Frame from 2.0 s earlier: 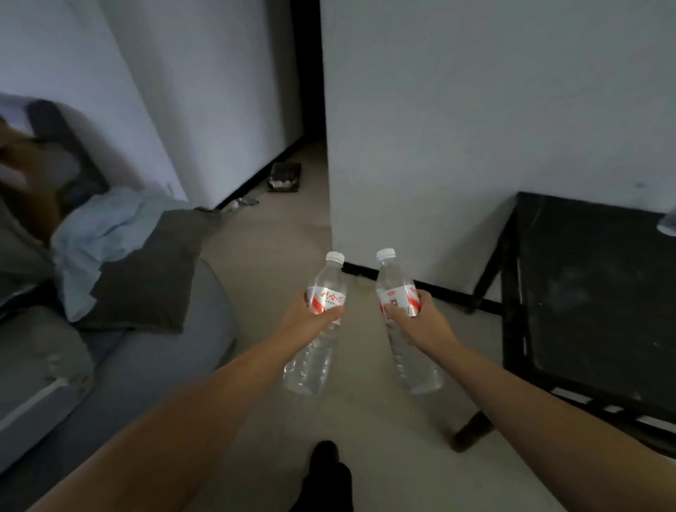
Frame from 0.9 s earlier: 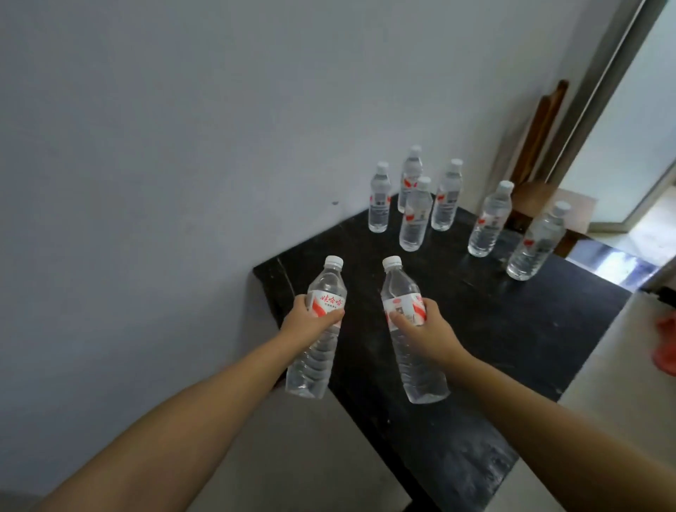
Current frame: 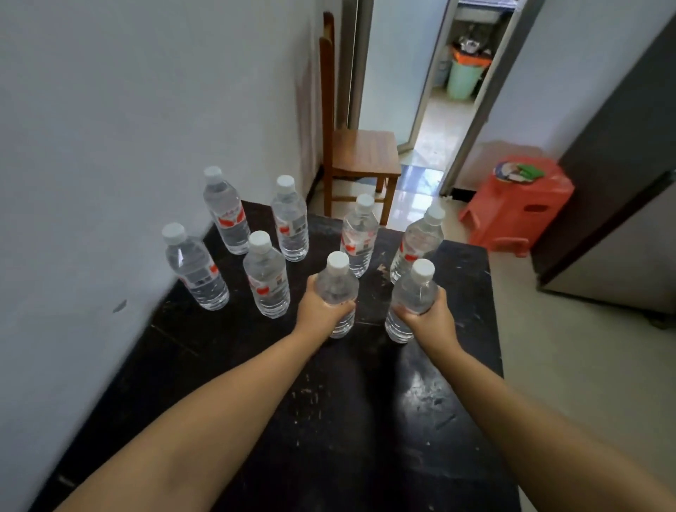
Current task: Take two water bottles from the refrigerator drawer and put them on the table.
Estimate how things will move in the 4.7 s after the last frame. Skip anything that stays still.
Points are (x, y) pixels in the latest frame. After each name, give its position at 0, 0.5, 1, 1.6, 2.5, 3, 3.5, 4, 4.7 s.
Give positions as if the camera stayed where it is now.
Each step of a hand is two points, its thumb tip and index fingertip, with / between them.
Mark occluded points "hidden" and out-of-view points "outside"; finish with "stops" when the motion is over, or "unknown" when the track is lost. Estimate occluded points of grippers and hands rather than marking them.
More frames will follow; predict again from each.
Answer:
left hand: (355, 306)/(330, 280) (361, 321)/(334, 291) (328, 357)/(300, 322) outside unknown
right hand: (396, 306)/(415, 290) (398, 316)/(428, 297) (404, 362)/(430, 326) outside/(250, 511) unknown

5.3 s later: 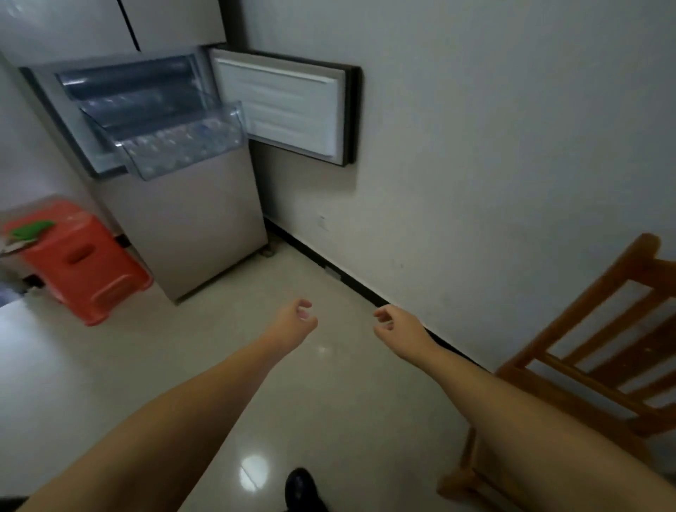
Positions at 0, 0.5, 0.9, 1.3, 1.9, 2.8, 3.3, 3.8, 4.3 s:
clear water bottle with red-white label: hidden (176, 153) (176, 153) (176, 153) (176, 153) (180, 158) (171, 137) (169, 134) (166, 125)
clear water bottle with red-white label: hidden (193, 148) (193, 148) (193, 148) (193, 148) (197, 153) (190, 131) (189, 133) (182, 113)
left hand: (315, 319)/(310, 307) (244, 234)/(239, 229) (220, 175)/(214, 174) (202, 139)/(197, 137) (160, 112)/(159, 114) (173, 132)/(171, 138) (165, 113)/(167, 119) (173, 127)/(176, 127) (161, 105)/(171, 119)
right hand: (375, 327)/(374, 316) (291, 224)/(293, 220) (255, 160)/(254, 158) (220, 126)/(217, 126) (180, 99)/(179, 100) (172, 134)/(172, 136) (168, 113)/(168, 117) (189, 132)/(182, 134) (170, 100)/(172, 116)

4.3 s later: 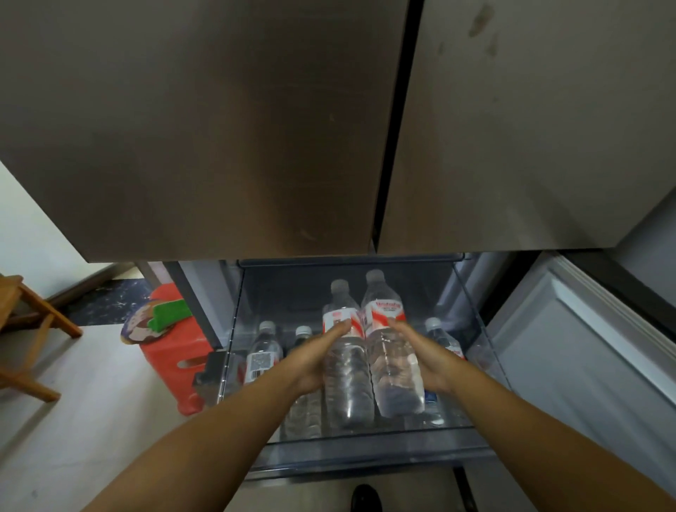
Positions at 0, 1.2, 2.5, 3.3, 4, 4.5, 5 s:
clear water bottle with red-white label: (345, 357) outside hidden hidden hidden hidden hidden
clear water bottle with red-white label: (391, 346) outside hidden hidden hidden hidden hidden
left hand: (356, 324)/(364, 335) (586, 504)/outside unknown
right hand: (379, 322)/(366, 341) outside unknown

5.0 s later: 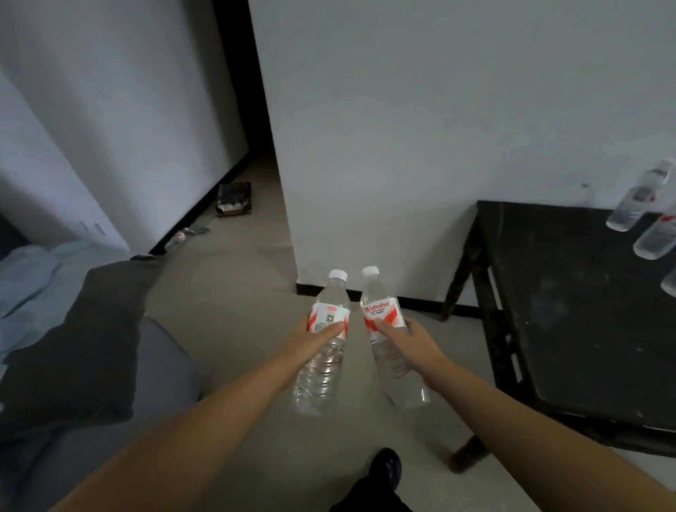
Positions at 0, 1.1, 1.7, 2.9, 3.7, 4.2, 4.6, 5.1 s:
clear water bottle with red-white label: (322, 344) (453, 194) (555, 195) (585, 201) (590, 198) (590, 198) hidden hidden
clear water bottle with red-white label: (392, 339) (489, 223) (585, 225) (609, 234) (614, 229) (614, 229) hidden hidden
left hand: (348, 322)/(334, 316) (470, 177)/(466, 178) (565, 187)/(571, 185) (584, 197)/(589, 190) (524, 169)/(522, 167) (410, 171)/(406, 171) (329, 184)/(319, 183) (275, 258)/(258, 265)
right hand: (373, 317)/(381, 323) (487, 188)/(497, 207) (577, 195)/(598, 211) (591, 214)/(625, 225) (550, 180)/(546, 180) (441, 175)/(439, 181) (363, 176)/(367, 181) (291, 228)/(294, 230)

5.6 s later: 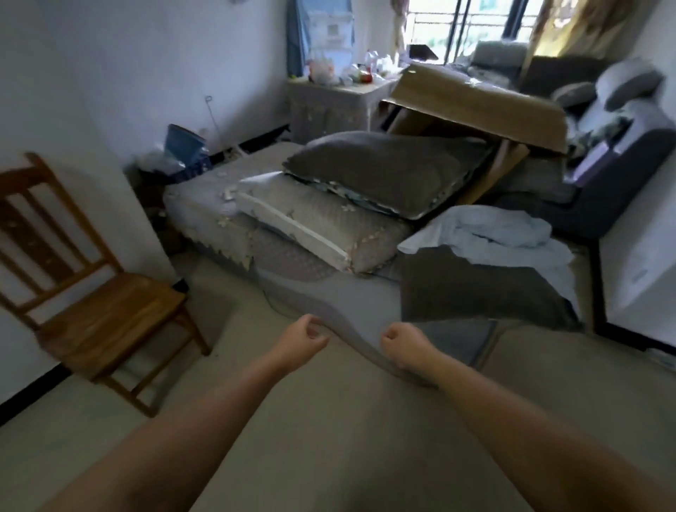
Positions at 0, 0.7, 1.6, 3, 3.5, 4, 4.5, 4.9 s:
left hand: (326, 338)/(321, 325) (20, 380)/(10, 381) outside unknown
right hand: (386, 341)/(386, 349) (86, 333)/(89, 341) outside unknown

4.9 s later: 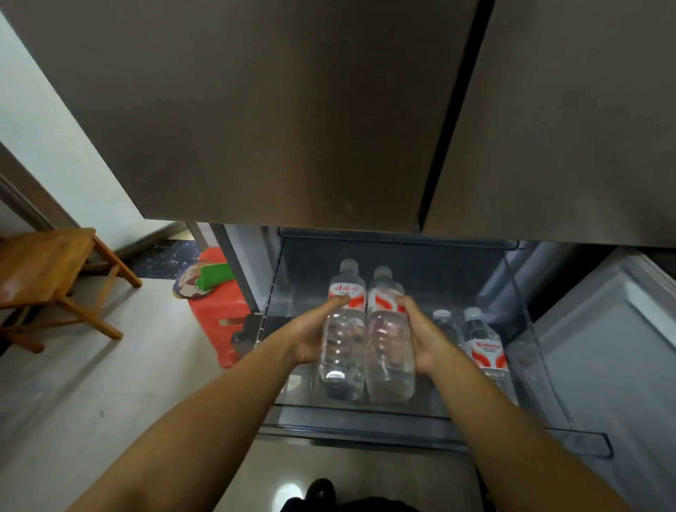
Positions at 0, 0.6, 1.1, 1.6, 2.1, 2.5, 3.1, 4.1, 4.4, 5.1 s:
clear water bottle with red-white label: (343, 333) (447, 347) outside outside hidden hidden hidden hidden hidden hidden
clear water bottle with red-white label: (389, 337) (516, 382) outside hidden hidden hidden hidden hidden hidden hidden
left hand: (358, 299)/(367, 318) (472, 310)/(487, 341) outside/(644, 506) unknown
right hand: (384, 295)/(367, 314) (527, 330)/(491, 336) outside unknown

